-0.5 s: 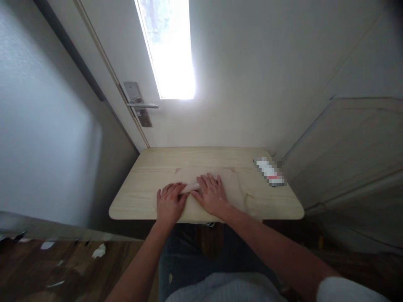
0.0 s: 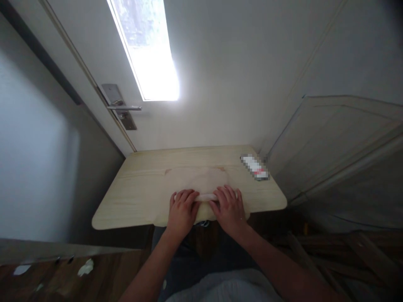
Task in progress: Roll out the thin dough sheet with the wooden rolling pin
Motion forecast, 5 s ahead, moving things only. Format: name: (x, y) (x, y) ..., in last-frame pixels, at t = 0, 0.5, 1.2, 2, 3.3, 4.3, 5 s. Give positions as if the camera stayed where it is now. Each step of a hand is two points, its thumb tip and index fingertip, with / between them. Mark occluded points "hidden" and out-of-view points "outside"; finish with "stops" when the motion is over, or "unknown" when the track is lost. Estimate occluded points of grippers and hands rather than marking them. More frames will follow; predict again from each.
wooden rolling pin: (206, 197) (204, 187) (199, 176) (202, 181) (197, 174) (206, 193) (183, 199)
left hand: (198, 203)/(199, 194) (201, 188)/(198, 176) (196, 164)/(194, 160) (199, 176)/(197, 169) (193, 160)/(191, 157) (200, 199)/(198, 189) (183, 208)/(177, 194)
right hand: (211, 201)/(213, 194) (207, 185)/(211, 175) (202, 163)/(206, 156) (205, 175)/(209, 167) (198, 160)/(202, 154) (210, 202)/(213, 186) (189, 189)/(194, 176)

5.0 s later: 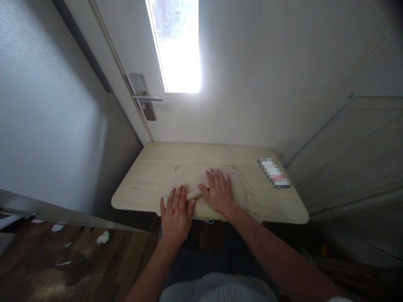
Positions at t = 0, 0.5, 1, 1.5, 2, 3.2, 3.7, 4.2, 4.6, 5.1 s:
wooden rolling pin: (194, 194) (188, 177) (186, 171) (191, 179) (199, 195) (194, 170) (198, 182) (199, 167) (187, 152) (184, 155)
left hand: (193, 202)/(188, 188) (184, 176)/(181, 168) (179, 162)/(177, 160) (186, 180)/(185, 172) (193, 204)/(192, 188) (190, 158)/(189, 154) (194, 180)/(194, 170) (190, 171)/(190, 165) (182, 154)/(181, 151) (172, 163)/(171, 162)
right hand: (201, 185)/(207, 172) (192, 164)/(197, 157) (186, 153)/(193, 150) (194, 171)/(199, 162) (203, 207)/(207, 188) (197, 158)/(201, 152) (201, 179)/(204, 169) (225, 217)/(232, 194) (222, 220)/(226, 194) (215, 211)/(220, 189)

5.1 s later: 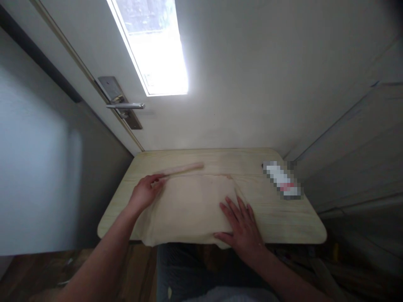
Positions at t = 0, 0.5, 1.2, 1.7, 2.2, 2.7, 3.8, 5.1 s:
thin dough sheet: (193, 209) (193, 209) (178, 212) (175, 215) (183, 210) (176, 223) (231, 220) (240, 197)
left hand: (164, 179)/(164, 176) (164, 180)/(166, 173) (151, 188)/(149, 190) (156, 185)/(153, 188) (155, 191)/(154, 191) (137, 203)/(139, 201) (232, 133)/(225, 137) (192, 175)/(188, 166)
right hand: (217, 233)/(221, 206) (207, 223)/(211, 198) (204, 205)/(209, 187) (173, 179)/(165, 171) (176, 175)/(176, 173) (186, 174)/(193, 174) (271, 174)/(272, 182) (290, 189)/(299, 181)

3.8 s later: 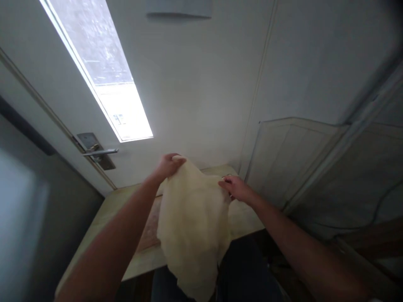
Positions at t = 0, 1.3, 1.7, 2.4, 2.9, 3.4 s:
thin dough sheet: (194, 225) (207, 209) stops
left hand: (186, 160)/(184, 164) (163, 198)/(160, 192) (150, 229)/(145, 219) (148, 223)/(145, 217) (160, 209)/(158, 203) (173, 207)/(170, 202)
right hand: (218, 183)/(221, 189) (241, 192)/(246, 185) (240, 199)/(248, 190) (237, 198)/(247, 191) (239, 201)/(248, 192) (237, 200)/(243, 192)

